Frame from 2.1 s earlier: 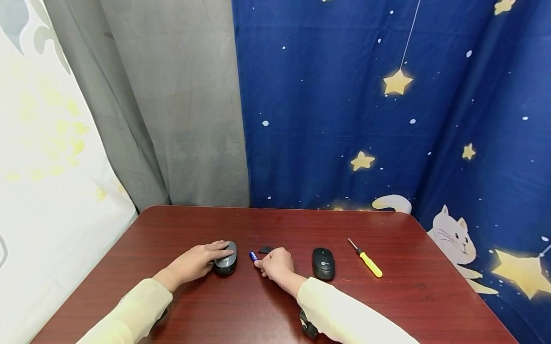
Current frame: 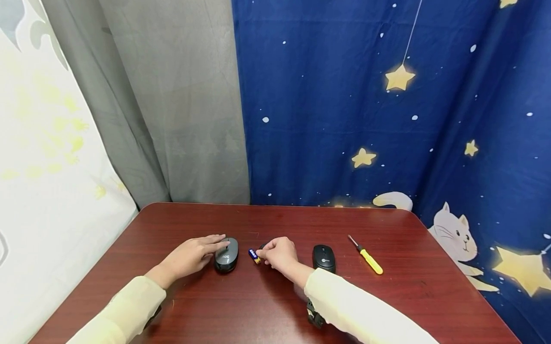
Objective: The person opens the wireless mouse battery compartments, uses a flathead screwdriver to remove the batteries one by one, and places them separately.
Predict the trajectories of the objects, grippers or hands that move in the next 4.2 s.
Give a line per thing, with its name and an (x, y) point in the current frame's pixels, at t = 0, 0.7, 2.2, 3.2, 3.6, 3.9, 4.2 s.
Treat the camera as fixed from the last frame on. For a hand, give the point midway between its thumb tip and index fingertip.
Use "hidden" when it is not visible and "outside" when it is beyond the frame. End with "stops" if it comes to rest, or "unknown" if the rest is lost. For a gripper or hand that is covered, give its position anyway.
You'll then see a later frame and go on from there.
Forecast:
left hand: (215, 249) (232, 254) (293, 263) (311, 263) stops
right hand: (254, 255) (265, 253) (324, 253) (330, 264) stops

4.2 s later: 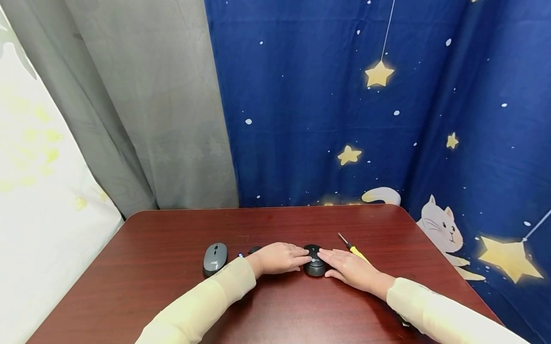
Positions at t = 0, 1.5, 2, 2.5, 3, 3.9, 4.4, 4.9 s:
black wireless mouse: (314, 261) (316, 259) (317, 257) (317, 257) (315, 253) (307, 251) (307, 252) (305, 256)
left hand: (301, 266) (304, 259) (304, 256) (304, 253) (301, 250) (295, 247) stops
right hand: (317, 266) (318, 263) (319, 260) (318, 257) (316, 252) (312, 247) (310, 242) (308, 244)

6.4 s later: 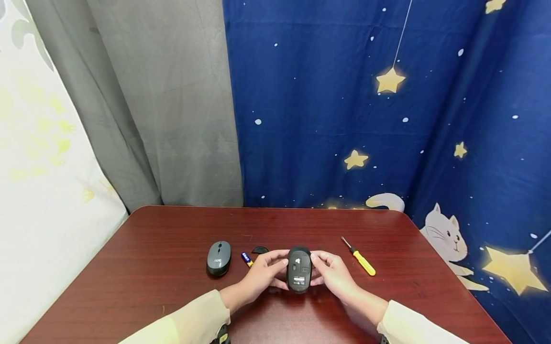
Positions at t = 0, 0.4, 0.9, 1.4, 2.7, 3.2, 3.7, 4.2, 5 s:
black wireless mouse: (299, 269) (296, 274) (294, 277) (291, 280) stops
black battery cover: (301, 253) (299, 257) (296, 260) stops
left hand: (286, 258) (286, 265) (286, 273) (284, 275) stops
right hand: (303, 257) (300, 261) (297, 265) (296, 263) (288, 268) (287, 269) (288, 267) (289, 264) (291, 263)

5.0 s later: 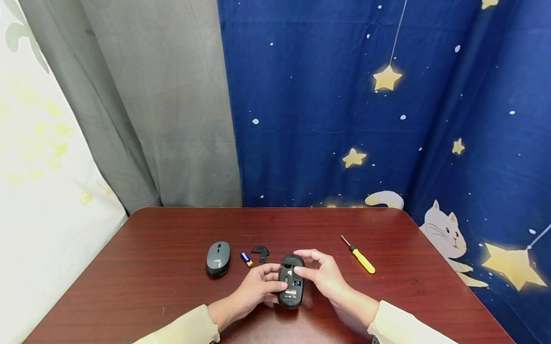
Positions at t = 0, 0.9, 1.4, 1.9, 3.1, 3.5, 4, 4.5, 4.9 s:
black battery cover: (294, 260) (294, 257) (298, 250) (302, 244) (298, 239) (295, 242) (291, 245) (286, 248) (284, 250)
right hand: (290, 262) (291, 259) (295, 255) (299, 247) (298, 240) (295, 243) (288, 246) (285, 249) (283, 251)

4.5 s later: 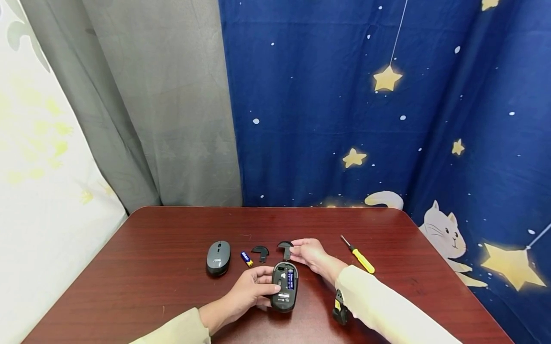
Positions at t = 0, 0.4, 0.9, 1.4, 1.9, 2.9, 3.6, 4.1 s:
right hand: (285, 248) (283, 251) (283, 253) (284, 252) (283, 253) (286, 251) (295, 248) (308, 243)

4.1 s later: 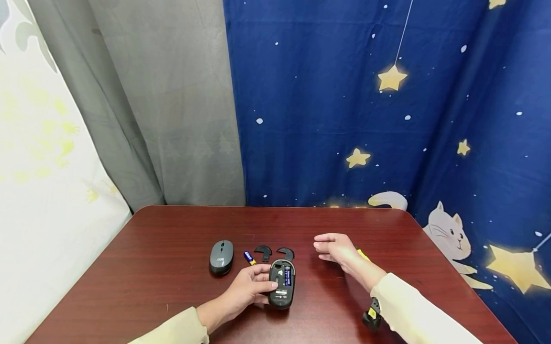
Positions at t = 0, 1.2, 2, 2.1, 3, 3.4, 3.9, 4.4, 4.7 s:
yellow-handled flathead screwdriver: (362, 254) (362, 254) (362, 254) (362, 254) (363, 257) (363, 257) (363, 255) (361, 250) (360, 243)
right hand: (311, 244) (353, 243) (362, 253) (362, 254) (360, 263) (360, 263) (360, 262) (360, 256) (358, 248)

